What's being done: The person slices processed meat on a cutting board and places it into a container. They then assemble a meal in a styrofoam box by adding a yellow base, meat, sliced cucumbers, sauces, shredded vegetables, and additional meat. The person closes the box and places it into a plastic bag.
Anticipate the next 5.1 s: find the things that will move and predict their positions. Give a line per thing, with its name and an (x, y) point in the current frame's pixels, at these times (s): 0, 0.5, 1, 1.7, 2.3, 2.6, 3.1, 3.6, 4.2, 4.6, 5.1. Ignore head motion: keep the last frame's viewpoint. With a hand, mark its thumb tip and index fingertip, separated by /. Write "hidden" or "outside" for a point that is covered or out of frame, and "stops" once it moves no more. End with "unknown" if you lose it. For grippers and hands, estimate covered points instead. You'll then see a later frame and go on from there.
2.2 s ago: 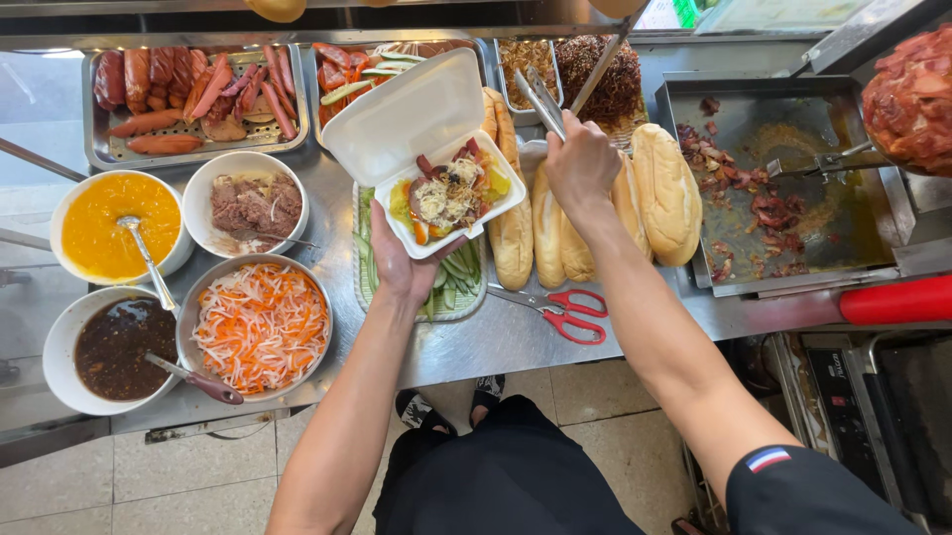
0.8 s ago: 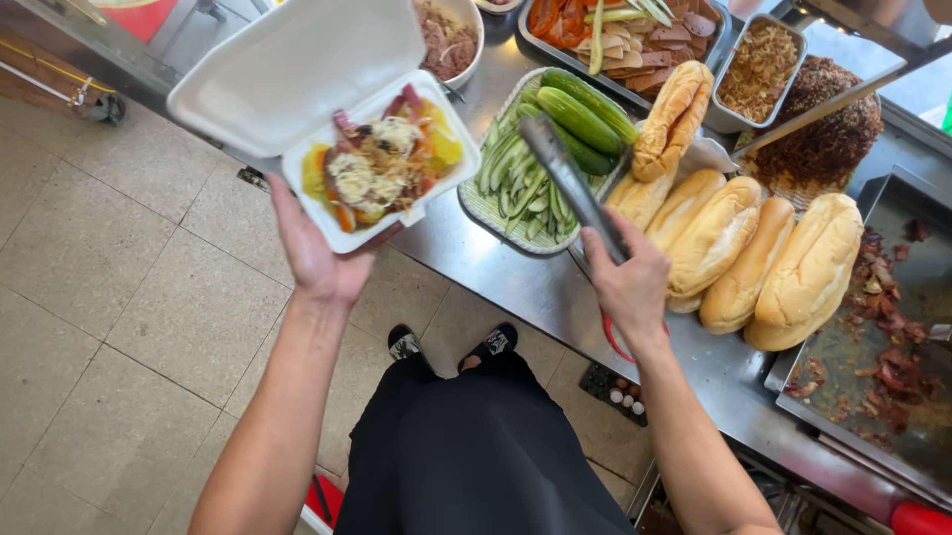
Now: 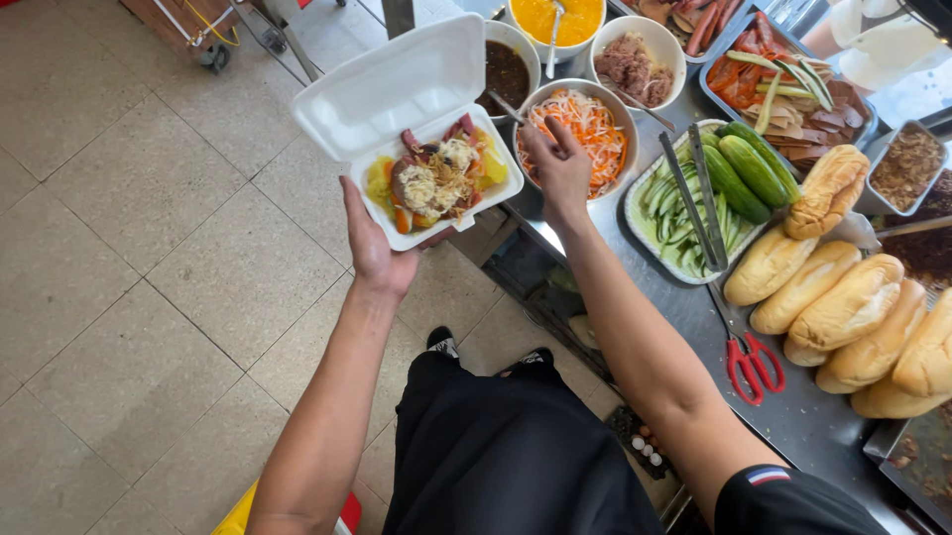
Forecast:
white styrofoam clamshell box: (412, 137) (360, 138) (371, 103) (390, 92) (385, 84) (368, 81) (342, 92) (541, 136) outside outside (925, 501)
metal ladle with brown handle: (513, 113) (526, 75) (581, 64) (616, 101) (597, 162) (621, 130) (568, 81) (529, 92) (492, 103) stops
left hand: (342, 183)/(382, 150) (293, 162)/(341, 136) (314, 147)/(352, 125) (323, 143)/(380, 114) (308, 127)/(367, 99) (295, 132)/(355, 97) (281, 147)/(335, 110) (437, 132)/(507, 145) (825, 332)/(835, 335) (894, 443)/(902, 456) (850, 438)/(840, 444)
right hand: (529, 134)/(543, 116) (555, 86)/(558, 74) (655, 79)/(643, 74) (723, 140)/(708, 135) (715, 230)/(714, 202) (699, 219)/(711, 193) (609, 122)/(608, 107) (599, 154)/(589, 149) (936, 420)/(864, 374) outside (869, 511)/(877, 475)

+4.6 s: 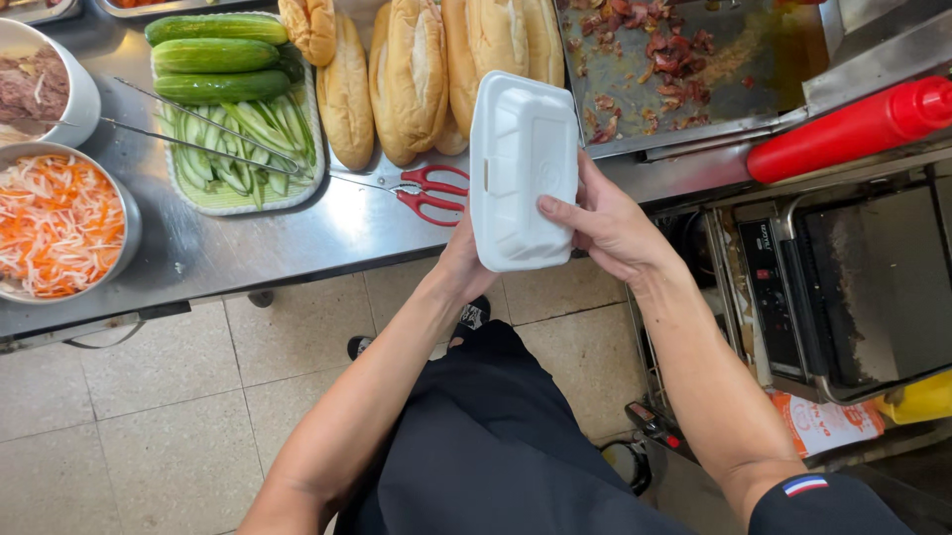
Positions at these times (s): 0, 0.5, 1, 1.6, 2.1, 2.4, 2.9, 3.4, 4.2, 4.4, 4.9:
white styrofoam clamshell box: (525, 171) (529, 209) (521, 224) (529, 210) (501, 200) stops
translucent plastic bag: hidden hidden hidden hidden hidden hidden (238, 103) (203, 204) (45, 296) (97, 287) (219, 311)
translucent plastic bag: hidden hidden hidden hidden hidden hidden hidden (344, 48) (325, 32) stops
left hand: (483, 183)/(526, 167) (487, 196)/(513, 190) (507, 238)/(487, 208) (325, 200)/(345, 195) (178, 206)/(254, 190) (123, 228)/(202, 222) (286, 109)/(314, 100) (99, 192)/(103, 191) outside/(2, 153) (33, 205)/outside (285, 284)/(291, 281)
right hand: (542, 202)/(548, 142) (543, 236)/(557, 180) (532, 242)/(542, 188) (540, 218)/(546, 163) (337, 15)/(341, 5) outside (351, 55)/(356, 94) (381, 1)/(384, 10) (143, 227)/(131, 200) (193, 234)/(227, 235) (314, 224)/(339, 168)

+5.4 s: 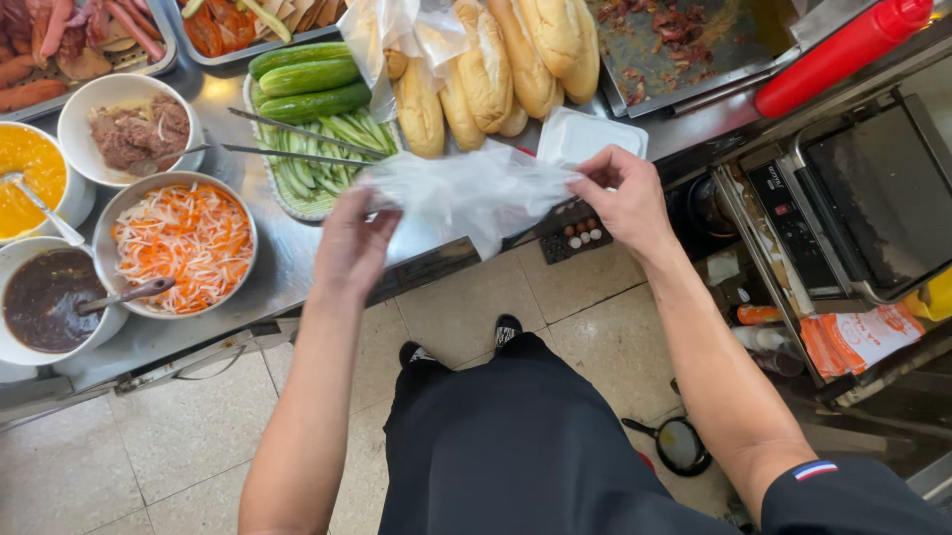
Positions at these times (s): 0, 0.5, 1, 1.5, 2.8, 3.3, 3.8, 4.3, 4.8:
white styrofoam clamshell box: (591, 146) (591, 146) (592, 153) (590, 199) (591, 152) (615, 170) stops
translucent plastic bag: (469, 193) (520, 211) (504, 214) (464, 245) (606, 155) (661, 165) stops
left hand: (371, 182)/(367, 188) (440, 231)/(436, 198) (445, 201)/(416, 195) (417, 214)/(410, 207) (577, 151)/(575, 153) (702, 123)/(684, 105) outside outside outside
right hand: (558, 187)/(565, 179) (586, 157)/(580, 140) (594, 144)/(600, 111) (606, 186)/(587, 179) (599, 161)/(600, 152) (724, 151)/(698, 141) outside outside outside

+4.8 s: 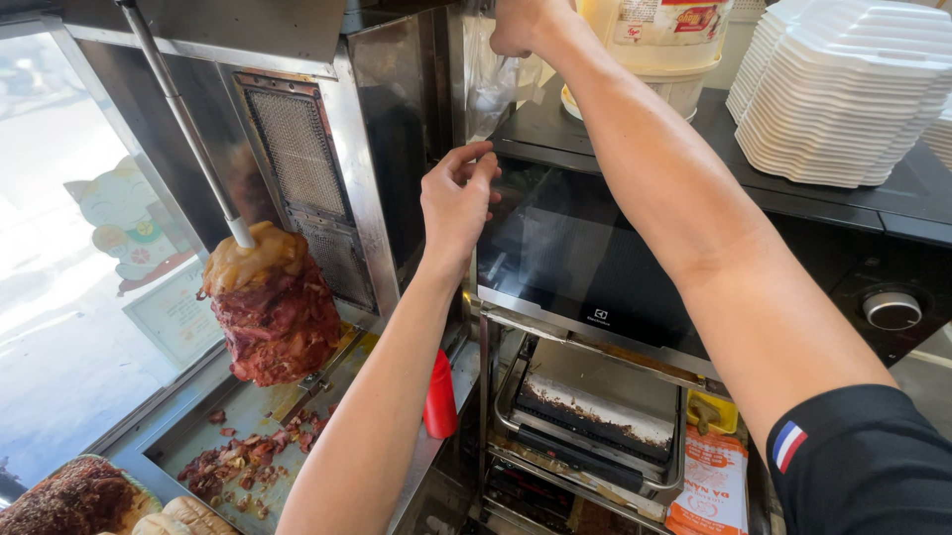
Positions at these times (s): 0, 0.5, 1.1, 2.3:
white plastic spoon: hidden (513, 88) outside hidden
left hand: (493, 157)/(493, 146) (450, 249)/(452, 233) outside outside
right hand: (516, 35)/(517, 32) (598, 58)/(595, 63) outside (600, 443)/(594, 436)

